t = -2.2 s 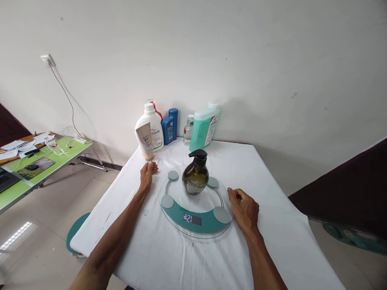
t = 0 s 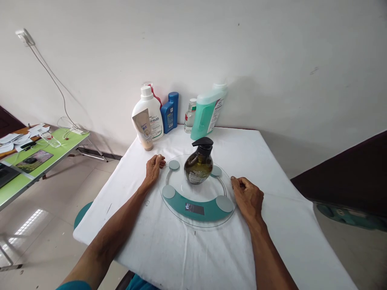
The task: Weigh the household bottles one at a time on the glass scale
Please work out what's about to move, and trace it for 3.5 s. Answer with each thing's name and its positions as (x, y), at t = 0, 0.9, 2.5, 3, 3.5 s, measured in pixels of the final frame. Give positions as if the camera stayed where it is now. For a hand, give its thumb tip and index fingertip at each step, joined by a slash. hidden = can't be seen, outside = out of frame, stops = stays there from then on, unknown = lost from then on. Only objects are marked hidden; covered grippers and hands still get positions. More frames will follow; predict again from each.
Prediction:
dark green pump bottle: (199, 164) (199, 164) (194, 157) (148, 148) (146, 146)
left hand: (161, 154)/(165, 160) (161, 154)/(165, 161) (204, 176)/(189, 156) (155, 159)/(145, 150) (154, 154)/(144, 147)

